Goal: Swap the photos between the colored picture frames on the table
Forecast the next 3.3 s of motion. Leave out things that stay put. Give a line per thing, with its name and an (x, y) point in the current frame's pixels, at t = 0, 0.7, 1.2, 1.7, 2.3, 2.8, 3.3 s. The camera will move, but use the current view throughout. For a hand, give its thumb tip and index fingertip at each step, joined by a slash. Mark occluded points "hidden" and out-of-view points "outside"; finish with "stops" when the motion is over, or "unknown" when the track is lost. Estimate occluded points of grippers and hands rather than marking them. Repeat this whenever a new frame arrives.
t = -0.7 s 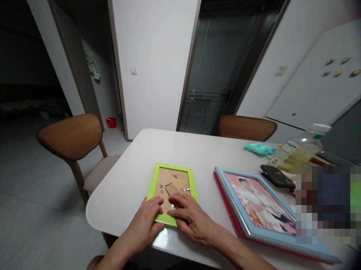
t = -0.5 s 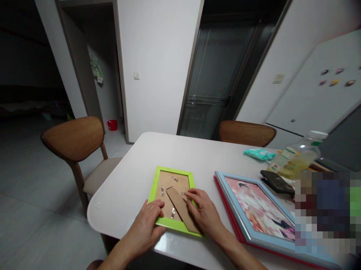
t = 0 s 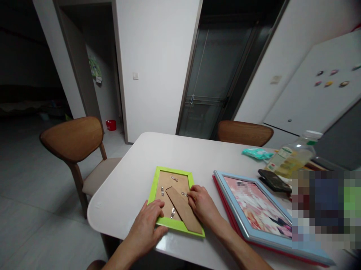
green picture frame: (175, 200) (174, 197) (173, 200) (174, 198) (174, 198) (175, 195) (237, 186)
left hand: (164, 228)/(166, 221) (165, 230)/(167, 219) (163, 230)/(166, 219) (164, 228)/(166, 219) (163, 229)/(166, 217) (168, 225)/(164, 217) (236, 207)/(210, 182)
right hand: (189, 195)/(187, 200) (160, 192)/(160, 199) (174, 182)/(173, 184) (177, 174)/(176, 174) (173, 173)/(172, 174) (192, 171)/(187, 170) (246, 195)/(231, 187)

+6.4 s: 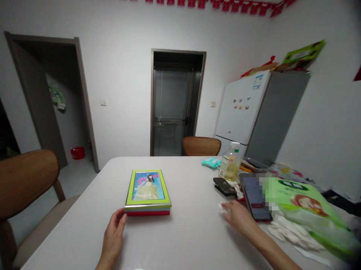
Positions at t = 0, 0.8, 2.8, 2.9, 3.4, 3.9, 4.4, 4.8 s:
green picture frame: (148, 188) (145, 187) (149, 267) (150, 265) (150, 250) stops
brown backing board with stand: hidden hidden (147, 269) (149, 266) (148, 249) (145, 249) (146, 245) (147, 247)
light blue picture frame: (148, 209) (146, 206) (143, 186) stops
red picture frame: (148, 214) (146, 212) (137, 209) stops
small crumpled white tissue: (224, 208) (233, 211) stops
left hand: (126, 216)/(126, 211) (127, 193)/(123, 189) unknown
right hand: (224, 213)/(219, 207) (161, 189)/(164, 180) (172, 254)/(166, 232) (171, 247)/(167, 227) (169, 237)/(164, 223) (152, 235)/(148, 232) (130, 241)/(128, 247) (145, 213)/(145, 217)

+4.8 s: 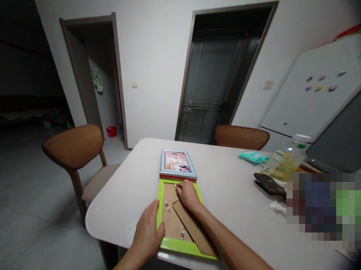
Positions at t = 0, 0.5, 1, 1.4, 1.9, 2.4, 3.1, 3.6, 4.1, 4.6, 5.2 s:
green picture frame: (183, 214) (183, 214) (183, 214) (182, 214) (183, 213) (188, 215) (182, 214) (189, 214) (194, 216) (197, 222) (199, 220)
brown backing board with stand: (181, 212) (182, 213) (182, 211) (181, 210) (182, 212) (166, 203) (131, 204) stops
girl photo with cream paper insert: hidden hidden hidden hidden hidden (191, 192) (191, 192) (195, 210) (183, 192) (170, 214) (174, 205)
left hand: (159, 223)/(158, 202) (159, 223)/(158, 202) (159, 223)/(158, 202) (159, 222)/(158, 202) (160, 222)/(158, 202) (157, 202)/(159, 198) (132, 203)/(130, 189) (195, 237)/(189, 210) (177, 205)/(177, 183) (146, 218)/(148, 200) (167, 217)/(171, 196)
right hand: (178, 186)/(177, 190) (178, 199)/(172, 193) (184, 235)/(177, 238) (183, 223)/(178, 208) (184, 218)/(180, 210) (175, 212)/(172, 199) (200, 210)/(192, 203) (209, 205)/(209, 188) (212, 204)/(213, 186) (215, 211)/(213, 200) (183, 196)/(177, 187)

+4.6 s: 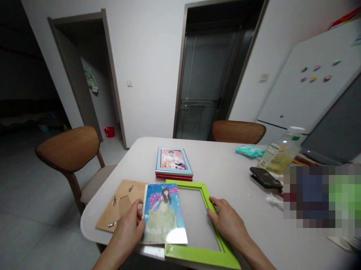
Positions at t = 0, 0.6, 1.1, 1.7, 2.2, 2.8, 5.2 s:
brown backing board with stand: (124, 205) (124, 205) (124, 205) (124, 205) (123, 204) (136, 206) (184, 207)
girl photo with cream paper insert: (164, 213) (164, 205) (198, 217) (193, 215) (190, 212) (193, 217) hidden
left hand: (141, 218)/(143, 200) (160, 217)/(163, 196) (174, 227)/(169, 204) (183, 245)/(184, 226) (133, 232)/(134, 207) (122, 237)/(125, 218) unknown
right hand: (210, 207)/(209, 196) (175, 196)/(170, 186) (205, 203)/(198, 190) (201, 204)/(203, 203) (171, 210)/(170, 199) (153, 229)/(146, 207) (167, 206)/(167, 210)

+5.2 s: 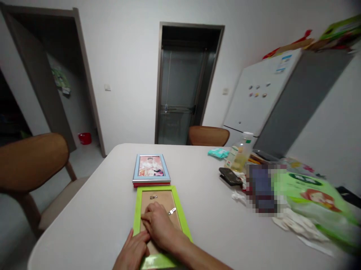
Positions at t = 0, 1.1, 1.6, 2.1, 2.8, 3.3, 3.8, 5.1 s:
green picture frame: hidden (157, 227) (159, 226) (159, 228) (161, 224) (160, 229) (190, 233) (205, 210)
girl photo with cream paper insert: hidden hidden hidden hidden hidden (160, 224) (190, 231) (205, 208)
light blue picture frame: (151, 168) (151, 168) (151, 168) (151, 168) (151, 168) (151, 168) (151, 168) (145, 186)
pink portrait photo with cream paper insert: (151, 167) (151, 167) (151, 167) (151, 167) (151, 167) (151, 167) (151, 167) (145, 185)
right hand: (143, 221)/(143, 226) (155, 191)/(155, 192) (173, 213)/(170, 216) (175, 212)/(172, 215) (159, 230)/(149, 234) (180, 223)/(184, 209) (207, 221)/(207, 206) (150, 211)/(147, 200)

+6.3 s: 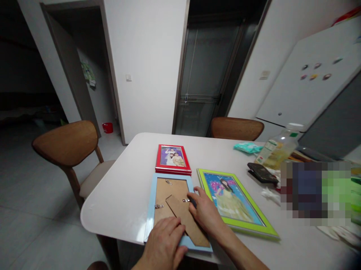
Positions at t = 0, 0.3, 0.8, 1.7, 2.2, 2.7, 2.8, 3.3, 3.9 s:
light blue picture frame: (175, 208) (176, 207) (174, 207) (175, 209) (173, 207) (173, 207) (175, 209) (174, 207) (185, 207)
brown backing board with stand: (173, 206) (174, 206) (173, 204) (174, 208) (172, 205) (172, 204) (173, 203) (135, 195) (124, 202)
left hand: (181, 247)/(185, 228) (170, 240)/(164, 234) (171, 250)/(166, 235) (170, 255)/(165, 234) (171, 253)/(165, 234) (171, 248)/(165, 222) (170, 237)/(163, 208) (125, 201)/(122, 190) (161, 219)/(156, 193)
right hand: (193, 202)/(187, 195) (190, 196)/(186, 197) (173, 228)/(169, 229) (170, 185)/(167, 182) (175, 220)/(171, 213) (181, 218)/(179, 200) (183, 213)/(180, 198) (190, 201)/(190, 188) (197, 192)/(200, 176)

